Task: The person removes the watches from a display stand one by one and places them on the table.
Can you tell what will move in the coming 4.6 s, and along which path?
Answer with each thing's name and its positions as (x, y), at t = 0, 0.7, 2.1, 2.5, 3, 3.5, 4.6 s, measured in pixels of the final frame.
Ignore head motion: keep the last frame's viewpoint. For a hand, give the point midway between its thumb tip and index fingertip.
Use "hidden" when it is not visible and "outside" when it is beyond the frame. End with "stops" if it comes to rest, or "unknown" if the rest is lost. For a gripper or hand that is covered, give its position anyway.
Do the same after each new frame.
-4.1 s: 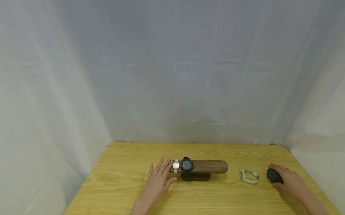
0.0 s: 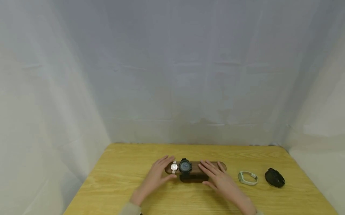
small pink watch with white dial: (174, 167) (174, 167) (155, 166) (149, 168) (143, 172) (145, 176) (146, 176)
left hand: (171, 165) (173, 165) (154, 163) (148, 165) (142, 169) (143, 174) (146, 174)

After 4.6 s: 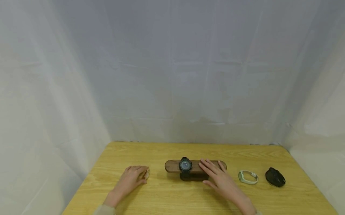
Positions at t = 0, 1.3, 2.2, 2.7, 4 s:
black sports watch with gray-green dial: (185, 165) (185, 165) (186, 166) (185, 166) (174, 166)
left hand: (145, 172) (179, 160) (184, 163) (184, 163) (174, 164)

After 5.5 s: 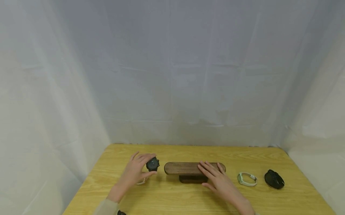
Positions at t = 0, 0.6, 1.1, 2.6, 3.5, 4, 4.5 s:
black sports watch with gray-green dial: (153, 164) (143, 165) (135, 166) (116, 174) (123, 176) stops
left hand: (153, 162) (145, 162) (137, 163) (117, 171) (125, 173) stops

